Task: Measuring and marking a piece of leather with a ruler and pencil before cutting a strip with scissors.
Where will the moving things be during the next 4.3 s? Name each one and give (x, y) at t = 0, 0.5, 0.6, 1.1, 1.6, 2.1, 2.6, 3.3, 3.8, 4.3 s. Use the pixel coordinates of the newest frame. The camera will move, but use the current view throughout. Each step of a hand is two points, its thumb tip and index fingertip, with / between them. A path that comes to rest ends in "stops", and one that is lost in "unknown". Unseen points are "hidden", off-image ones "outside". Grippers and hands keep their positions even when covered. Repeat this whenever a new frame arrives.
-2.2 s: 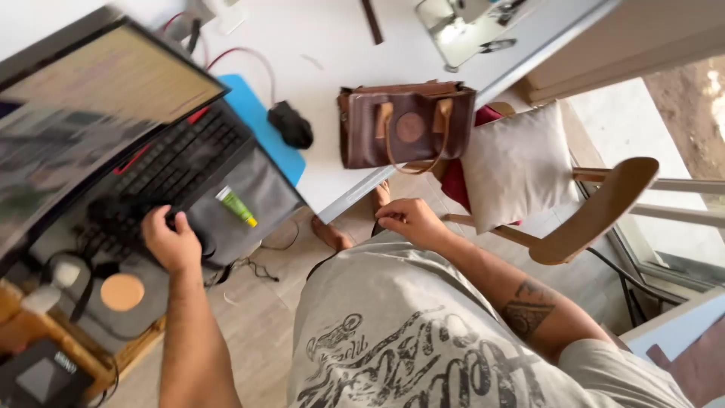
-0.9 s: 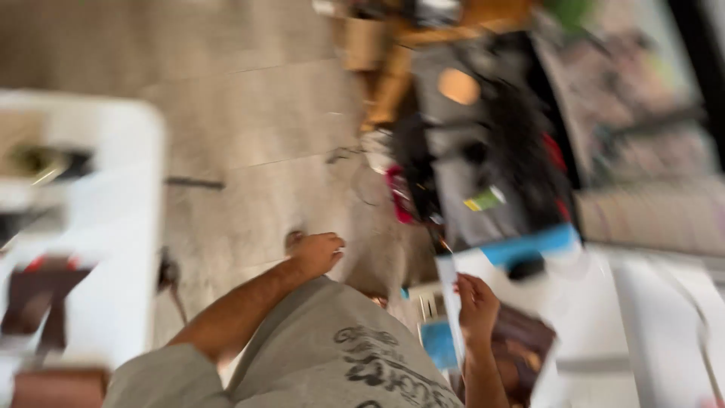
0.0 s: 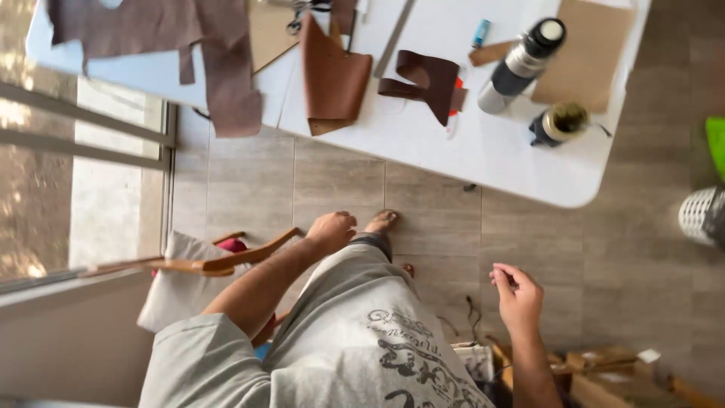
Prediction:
tan textured leather piece: (333, 79) (333, 79) (333, 79) (335, 71) (325, 49) (287, 41) (322, 49) (293, 54) (314, 81) (289, 31)
large dark brown ribbed leather sheet: (187, 28) (187, 28) (187, 28) (187, 28) (187, 28) (187, 28) (187, 28) (187, 28) (187, 41) (146, 7)
left hand: (354, 231)/(353, 228) (327, 192)/(328, 183) (318, 167)/(316, 153) (325, 113)/(312, 104) (302, 75)/(308, 57) (246, 50)/(245, 44) (279, 75)/(272, 57) (247, 67)/(246, 60) (240, 125)/(209, 117) (158, 16)/(159, 13)
right hand: (499, 271)/(495, 266) (402, 224)/(401, 221) (378, 208)/(377, 207) (349, 145)/(347, 144) (381, 111)/(379, 110) (355, 81)/(356, 81) (342, 45)/(345, 24) (332, 60)/(345, 47) (342, 121)/(356, 128) (305, 36)/(315, 20)

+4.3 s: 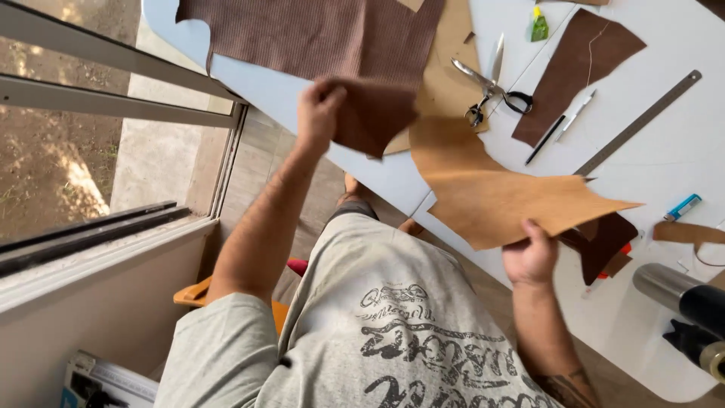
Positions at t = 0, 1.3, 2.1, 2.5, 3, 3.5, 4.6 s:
tan textured leather piece: (504, 195) (391, 55) (404, 65) (417, 66) stops
large dark brown ribbed leather sheet: (323, 51) outside stops
steel ruler: (637, 126) (637, 126) (637, 126) (637, 126) (626, 133) (651, 127) (373, 55)
left hand: (343, 89)/(344, 83) (303, 41)/(296, 16) (342, 33)/(347, 17) (331, 48)/(336, 29) (370, 135)/(375, 93) (367, 138)/(377, 97) (353, 76)/(360, 39)
right hand: (524, 219)/(541, 197) (419, 126)/(425, 132) (405, 157)/(410, 162) (518, 199)/(526, 203) (558, 190)/(569, 197) (583, 196)/(581, 194) (379, 145)/(390, 148)

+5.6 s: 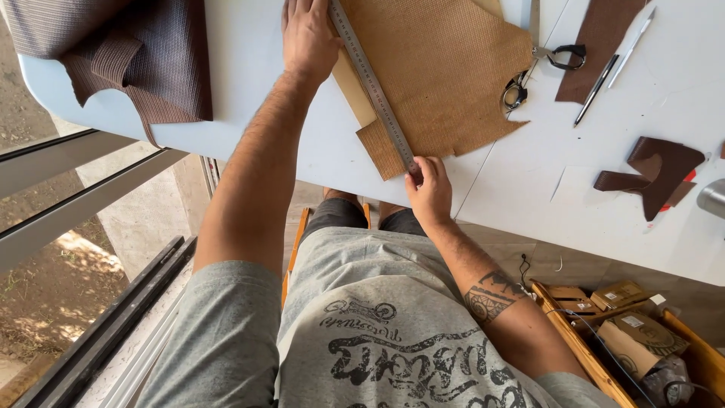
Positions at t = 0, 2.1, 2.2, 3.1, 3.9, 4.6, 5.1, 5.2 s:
steel ruler: (369, 79) (370, 83) (369, 83) (374, 87) (374, 86) (383, 104) stops
black pencil: (596, 91) (596, 91) (596, 91) (596, 91) (596, 91) (600, 87) (457, 170) (444, 175)
right hand: (410, 175)/(415, 159) (415, 179)/(421, 161) (416, 177)/(421, 162) (417, 179)/(425, 172) (416, 179)/(427, 173) (593, 107)/(599, 96) (443, 165)/(447, 165) (429, 168)/(432, 166)

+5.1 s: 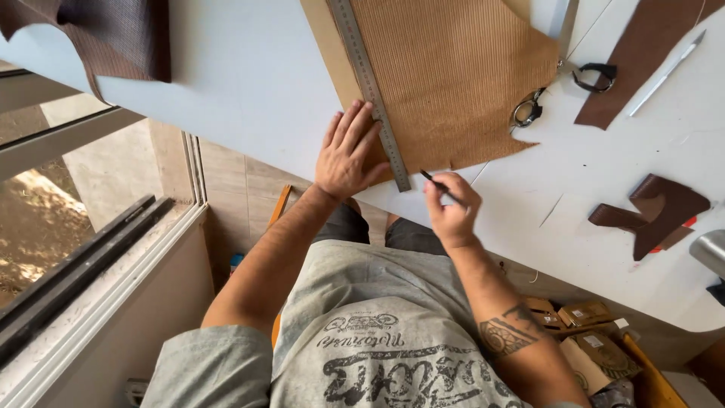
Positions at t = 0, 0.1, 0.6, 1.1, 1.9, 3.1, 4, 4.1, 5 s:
black pencil: (444, 190) (429, 194) (415, 190) (411, 192) (410, 187) (391, 152) (371, 97) (366, 84) outside
left hand: (394, 166)/(381, 123) (394, 164)/(381, 122) (390, 159)/(379, 120) (387, 158)/(376, 121) (387, 156)/(377, 122) (375, 113)/(372, 113) (381, 108)/(351, 54) (378, 103)/(351, 54) (375, 103)/(349, 63)
right hand: (431, 181)/(435, 181) (415, 182)/(418, 180) (411, 181)/(412, 174) (411, 190)/(414, 181) (411, 182)/(413, 177) (395, 144)/(397, 143) (380, 93)/(381, 92) (375, 78)/(375, 78) outside

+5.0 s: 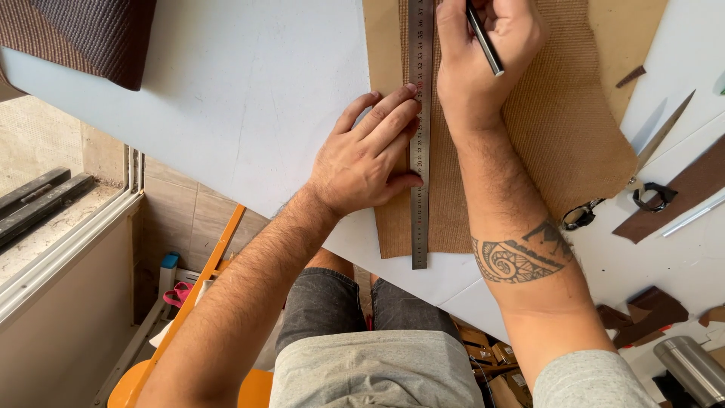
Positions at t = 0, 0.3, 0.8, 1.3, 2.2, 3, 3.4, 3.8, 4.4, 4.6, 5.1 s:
black pencil: (481, 34) (494, 39) (483, 222) (480, 276) (429, 284) (425, 247) (426, 220) (426, 174) (525, 191) (517, 148) (436, 135)
left hand: (431, 178)/(413, 123) (432, 178)/(413, 123) (429, 186)/(417, 119) (424, 176)/(421, 110) (425, 172)/(424, 109) (431, 156)/(421, 122) (395, 108)/(394, 126) (415, 81)/(416, 94) (437, 150)/(436, 103) (461, 203)/(426, 109) (430, 156)/(432, 116)
right hand: outside/(468, 21) outside/(487, 30) (471, 222)/(476, 195) (469, 267)/(469, 242) (424, 264)/(421, 263) (423, 226)/(420, 222) (423, 200)/(421, 193) (423, 154)/(423, 145) (513, 183)/(515, 171) (518, 145)/(509, 125) (424, 125)/(432, 126)

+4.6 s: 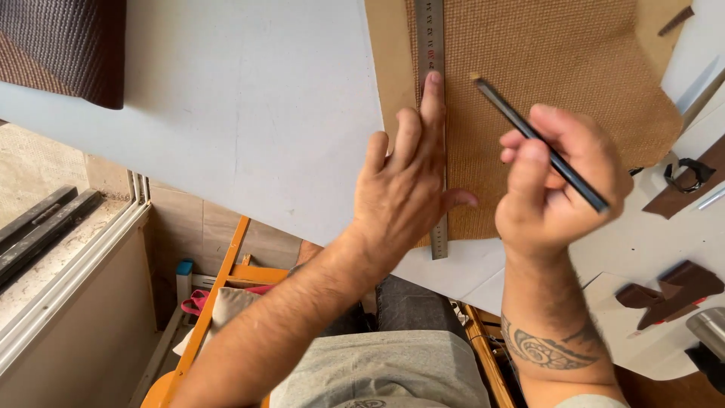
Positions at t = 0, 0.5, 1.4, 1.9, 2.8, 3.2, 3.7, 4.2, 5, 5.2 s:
black pencil: (539, 143) (445, 135) (433, 106) (424, 96) (417, 24) (413, 14) (572, 80) (533, 253) (507, 163) (590, 130)
left hand: (475, 198)/(430, 103) (438, 153)/(437, 108) (425, 161)/(440, 151) (426, 161)/(440, 148) (419, 165)/(427, 157) (413, 167)/(428, 152) (419, 149)/(432, 103) (429, 212)/(435, 111) (453, 206)/(437, 100) (433, 123)/(400, 52)
right hand: (541, 140)/(527, 117) (431, 125)/(439, 125) (420, 88)/(425, 94) (418, 85)/(419, 84) (409, 0)/outside outside (576, 89)/(577, 66) (525, 257)/(527, 241) (471, 194)/(480, 170) (554, 145)/(560, 120)

